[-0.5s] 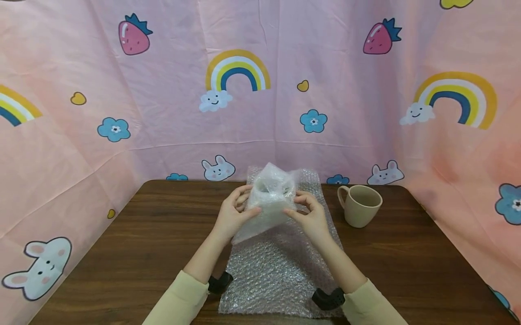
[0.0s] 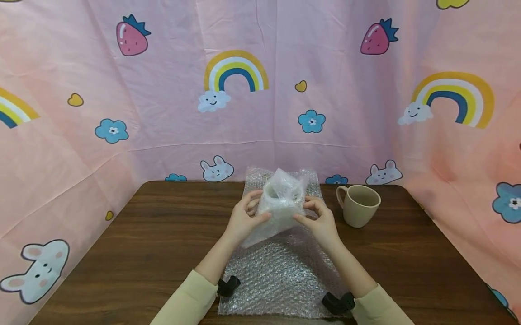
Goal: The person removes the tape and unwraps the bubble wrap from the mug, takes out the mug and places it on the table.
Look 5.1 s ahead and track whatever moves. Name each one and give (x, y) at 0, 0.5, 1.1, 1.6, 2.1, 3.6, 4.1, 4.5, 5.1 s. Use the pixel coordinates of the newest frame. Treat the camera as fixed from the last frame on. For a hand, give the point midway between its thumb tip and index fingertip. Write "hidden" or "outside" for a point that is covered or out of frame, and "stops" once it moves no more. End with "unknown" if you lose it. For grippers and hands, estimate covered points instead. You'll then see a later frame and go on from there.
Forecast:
right hand: (289, 211) (293, 215) (292, 218) (292, 219) (294, 219) (279, 206) (278, 208) (281, 210) (285, 210)

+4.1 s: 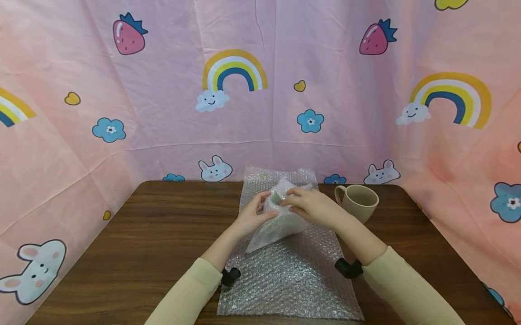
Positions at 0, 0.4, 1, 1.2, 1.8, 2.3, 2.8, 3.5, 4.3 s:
right hand: (277, 208) (280, 210) (284, 210) (285, 210) (294, 201) (292, 197) (297, 193) (303, 197) (291, 206)

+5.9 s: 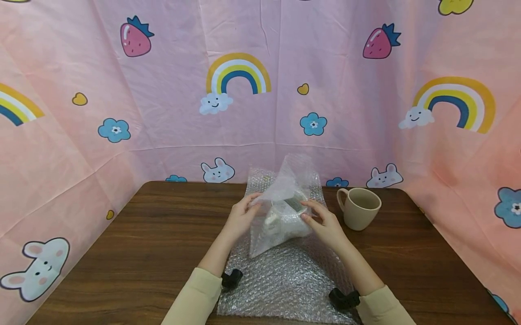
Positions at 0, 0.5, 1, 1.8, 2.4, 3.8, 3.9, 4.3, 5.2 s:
bubble wrap sheet: (281, 211) (275, 211) (273, 211) (271, 212) (271, 214) (272, 221) stops
left hand: (253, 198) (233, 201) (225, 203) (206, 206) (207, 201) (218, 210) stops
right hand: (294, 210) (293, 210) (293, 210) (292, 212) (288, 217) (284, 253) (286, 249) (280, 239) (269, 244)

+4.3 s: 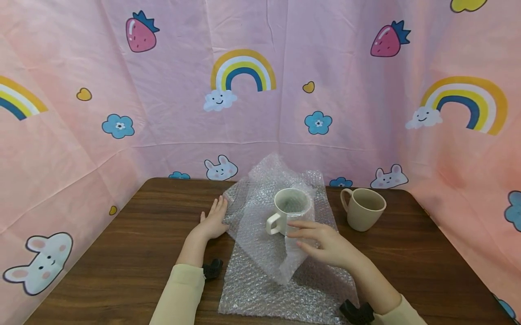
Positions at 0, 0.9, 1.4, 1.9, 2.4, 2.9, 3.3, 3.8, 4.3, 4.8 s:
bubble wrap sheet: (275, 222) (275, 224) (275, 225) (277, 225) (280, 229) (284, 232) (286, 232) (287, 232) (290, 234) (291, 235)
right hand: (283, 240) (272, 244) (277, 241) (283, 237) (296, 230) (311, 232) (321, 238) (335, 245) (344, 254) (344, 258)

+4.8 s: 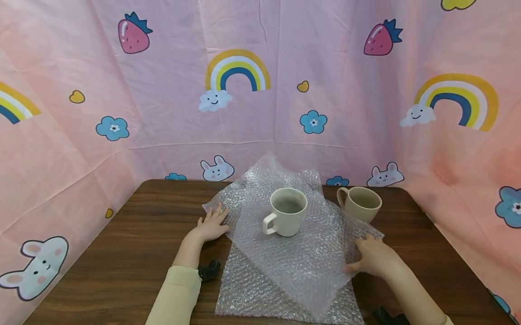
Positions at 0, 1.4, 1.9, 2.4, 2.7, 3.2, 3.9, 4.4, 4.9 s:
left hand: (221, 217) (225, 225) (230, 228) stops
right hand: (341, 257) (333, 258) (333, 258) (333, 259) (332, 259) (329, 257) (317, 238) (306, 225) (295, 216)

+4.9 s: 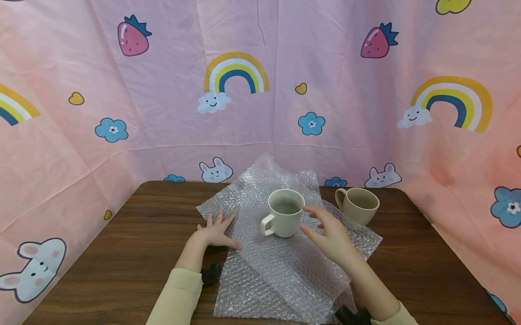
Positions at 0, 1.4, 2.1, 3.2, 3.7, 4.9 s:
white ceramic mug: (286, 213) (286, 213) (286, 213) (287, 214) (288, 215) (296, 205)
right hand: (292, 217) (260, 225) (256, 226) (265, 228) (272, 229) (284, 220)

